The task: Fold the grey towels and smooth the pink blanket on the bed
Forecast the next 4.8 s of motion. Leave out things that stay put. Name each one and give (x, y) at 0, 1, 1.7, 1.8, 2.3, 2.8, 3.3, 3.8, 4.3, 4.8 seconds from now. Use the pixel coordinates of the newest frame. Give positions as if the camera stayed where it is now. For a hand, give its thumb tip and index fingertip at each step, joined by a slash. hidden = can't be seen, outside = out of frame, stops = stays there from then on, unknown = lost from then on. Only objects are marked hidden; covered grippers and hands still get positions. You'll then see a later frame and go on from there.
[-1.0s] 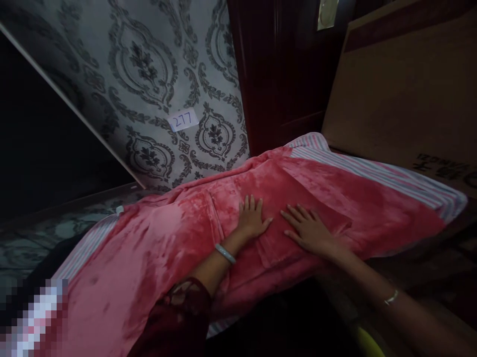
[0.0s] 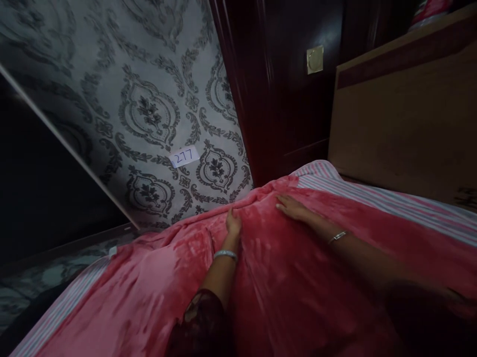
small pink plush blanket: (237, 278) (237, 278) (237, 278) (237, 278) (237, 278) (237, 278) (237, 278) (235, 289) stops
left hand: (241, 215)/(232, 207) (255, 225)/(244, 217) (292, 258)/(275, 233) (291, 264)/(272, 237) (287, 271)/(266, 246) (321, 343)/(291, 289) outside/(277, 347) outside/(216, 355) outside outside
right hand: (276, 206)/(275, 198) (269, 212)/(268, 205) (285, 233)/(279, 220) (287, 238)/(281, 224) (289, 237)/(283, 224) (295, 271)/(285, 250) (295, 271)/(286, 253) (237, 327)/(228, 318) (236, 312)/(227, 294) (225, 302)/(218, 275)

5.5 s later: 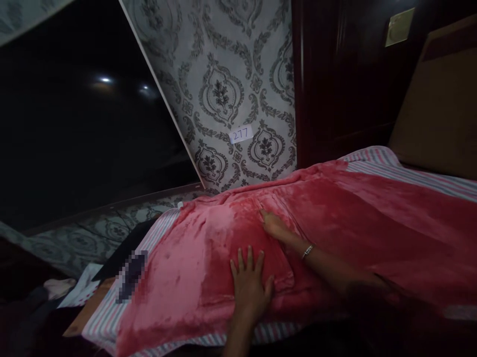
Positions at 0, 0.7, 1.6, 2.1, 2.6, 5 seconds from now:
small pink plush blanket: (285, 236) (285, 236) (285, 236) (285, 236) (285, 236) (334, 220)
left hand: (267, 277)/(262, 252) (265, 286)/(263, 255) (230, 219)/(224, 213) (231, 218)/(225, 212) (230, 242)/(225, 229) (271, 223)/(263, 218)

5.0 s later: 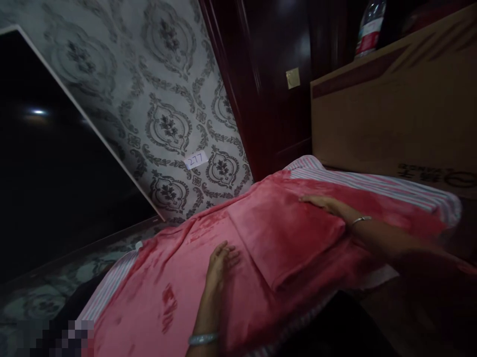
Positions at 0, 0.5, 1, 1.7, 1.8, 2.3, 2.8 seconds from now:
small pink plush blanket: (283, 230) (278, 227) (282, 229) (283, 227) (282, 226) (284, 228) (252, 255)
left hand: (231, 248)/(225, 243) (255, 240)/(254, 239) (260, 239)/(259, 239) (264, 241)/(260, 239) (266, 241)/(261, 237) (275, 244)/(263, 235) (193, 282)/(202, 285)

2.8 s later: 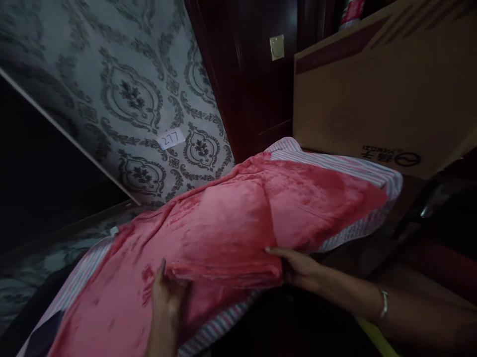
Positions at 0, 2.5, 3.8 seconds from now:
small pink plush blanket: (227, 233) (213, 235) (210, 238)
left hand: (167, 263)/(177, 264) (159, 267)/(161, 265) (152, 289)/(152, 289)
right hand: (264, 249)/(261, 248) (252, 216)/(254, 207) (262, 237)/(263, 233)

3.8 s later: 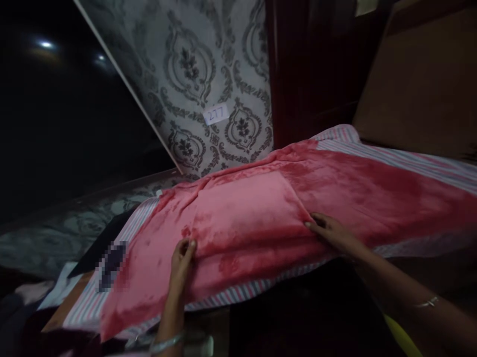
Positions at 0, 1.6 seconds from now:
small pink plush blanket: (247, 211) (278, 210)
left hand: (195, 241)/(192, 241) (267, 183)/(264, 176)
right hand: (303, 222)/(302, 219) (277, 181)/(274, 176)

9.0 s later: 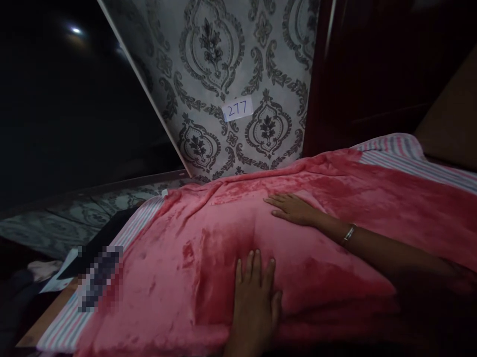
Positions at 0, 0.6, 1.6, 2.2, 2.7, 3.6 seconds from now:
left hand: (278, 289)/(273, 259) (288, 283)/(286, 258) (272, 302)/(273, 277) (253, 294)/(242, 268) (248, 295)/(242, 268) (223, 214)/(214, 208)
right hand: (270, 212)/(264, 200) (276, 208)/(269, 195) (269, 216)/(263, 202) (214, 226)/(210, 216) (213, 219)/(211, 208) (268, 208)/(269, 195)

